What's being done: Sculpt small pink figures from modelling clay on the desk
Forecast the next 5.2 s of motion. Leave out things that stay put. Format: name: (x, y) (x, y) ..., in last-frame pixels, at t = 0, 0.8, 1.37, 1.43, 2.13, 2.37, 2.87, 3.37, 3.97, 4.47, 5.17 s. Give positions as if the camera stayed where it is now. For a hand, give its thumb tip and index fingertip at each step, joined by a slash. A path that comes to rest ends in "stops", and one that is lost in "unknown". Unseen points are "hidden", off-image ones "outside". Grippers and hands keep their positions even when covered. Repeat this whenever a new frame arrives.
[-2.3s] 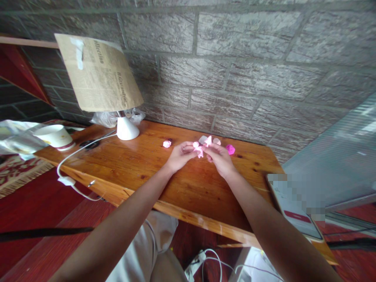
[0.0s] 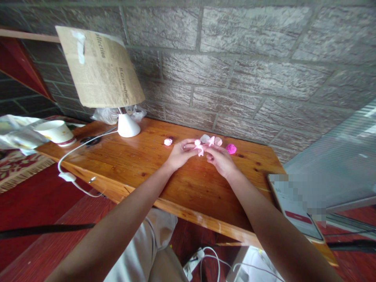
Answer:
pink clay figure: (200, 147) (200, 147) (199, 146) (199, 145) (196, 142) (201, 146) (207, 153) (205, 152) (204, 148) (198, 143) (199, 148)
left hand: (203, 153)/(199, 142) (203, 152)/(198, 142) (202, 151)/(196, 141) (201, 150)/(196, 140) (197, 145)/(192, 138) (200, 150)/(196, 140) (206, 158)/(204, 146) (204, 157)/(202, 145) (202, 153)/(199, 143) (199, 147)/(194, 138) (199, 151)/(197, 143)
right hand: (203, 148)/(202, 147) (203, 146)/(204, 145) (201, 147)/(201, 145) (201, 148)/(202, 145) (207, 149)/(208, 148) (223, 138)/(221, 137) (210, 144)/(206, 144) (207, 146)/(204, 146) (210, 143)/(208, 141) (218, 139)/(218, 139) (209, 158)/(207, 161)

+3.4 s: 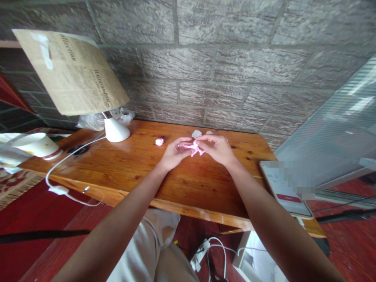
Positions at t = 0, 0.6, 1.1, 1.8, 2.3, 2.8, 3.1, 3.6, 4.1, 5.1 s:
pink clay figure: (196, 148) (194, 144) (188, 139) (190, 144) (192, 145) (192, 146) (192, 146) (192, 146) (188, 141) (202, 131)
left hand: (195, 153)/(192, 141) (193, 149)/(189, 140) (189, 143)/(184, 135) (190, 148)/(188, 140) (192, 149)/(189, 140) (193, 150)/(189, 140) (193, 151)/(189, 140) (192, 151)/(190, 140) (190, 146)/(184, 137) (203, 135)/(197, 126)
right hand: (196, 142)/(194, 142) (199, 138)/(197, 136) (208, 134)/(208, 134) (202, 153)/(200, 157) (204, 138)/(203, 146) (199, 144)/(198, 144) (198, 144)/(196, 143) (198, 145)/(195, 141) (207, 137)/(205, 138) (188, 160)/(194, 166)

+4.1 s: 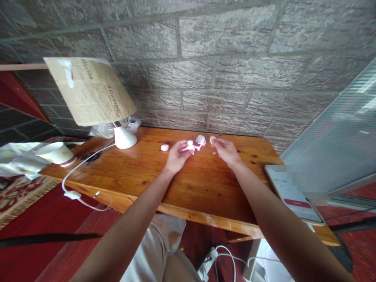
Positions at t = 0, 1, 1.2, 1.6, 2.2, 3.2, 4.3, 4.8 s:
pink clay figure: (192, 146) (206, 136) (224, 135) (241, 135) (238, 135) (241, 134) (192, 132) (197, 140)
left hand: (194, 151)/(189, 143) (207, 140)/(201, 132) (224, 139)/(220, 129) (239, 140)/(239, 131) (237, 141)/(237, 132) (240, 139)/(240, 129) (197, 137)/(190, 128) (200, 145)/(193, 134)
right hand: (211, 142)/(209, 143) (192, 165)/(199, 171) (187, 172)/(193, 176) (186, 172)/(190, 173) (185, 170)/(188, 172) unknown

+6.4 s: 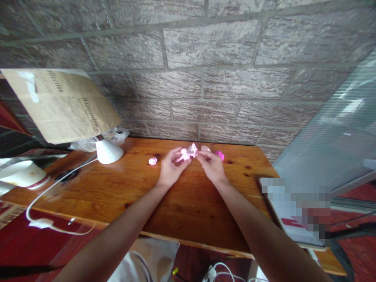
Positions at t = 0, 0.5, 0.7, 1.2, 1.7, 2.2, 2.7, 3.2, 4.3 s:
left hand: (191, 161)/(183, 149) (192, 162)/(185, 149) (192, 162)/(185, 150) (192, 162)/(185, 149) (191, 161)/(183, 149) (189, 159)/(182, 149) (189, 165)/(186, 154) (189, 165)/(186, 154) (193, 167)/(190, 158)
right hand: (196, 154)/(194, 154) (196, 153)/(194, 153) (196, 154)/(194, 153) (195, 155)/(193, 154) (194, 154)/(193, 153) (200, 152)/(198, 152) (203, 151)/(202, 152) (201, 154)/(200, 153) (197, 156)/(197, 155)

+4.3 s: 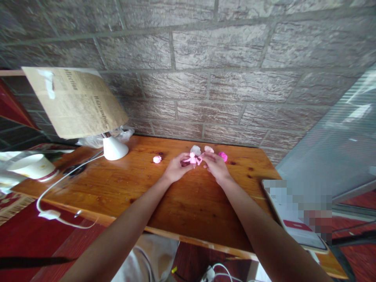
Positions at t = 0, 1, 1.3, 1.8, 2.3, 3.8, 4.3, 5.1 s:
left hand: (196, 167)/(194, 157) (197, 164)/(194, 161) (197, 165)/(195, 160) (198, 166)/(196, 160) (198, 165)/(196, 160) (193, 162)/(191, 157) (192, 162)/(189, 154) (190, 162)/(187, 151)
right hand: (200, 156)/(200, 154) (196, 159)/(201, 149) (196, 158)/(200, 150) (195, 159)/(199, 155) (195, 158)/(199, 156) (200, 165)/(202, 156) stops

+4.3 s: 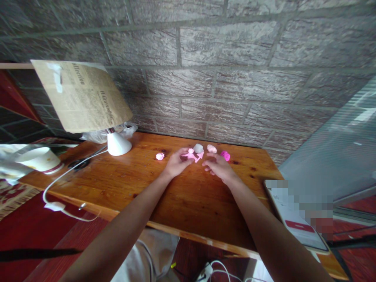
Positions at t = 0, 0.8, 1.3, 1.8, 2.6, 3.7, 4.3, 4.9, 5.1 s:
right hand: (204, 163)/(204, 154) (204, 162)/(204, 155) (204, 161)/(204, 155) (204, 161)/(204, 155) (204, 162)/(203, 155) (204, 160)/(202, 155) (204, 159)/(202, 156) (196, 159)/(193, 159) (197, 156)/(194, 157)

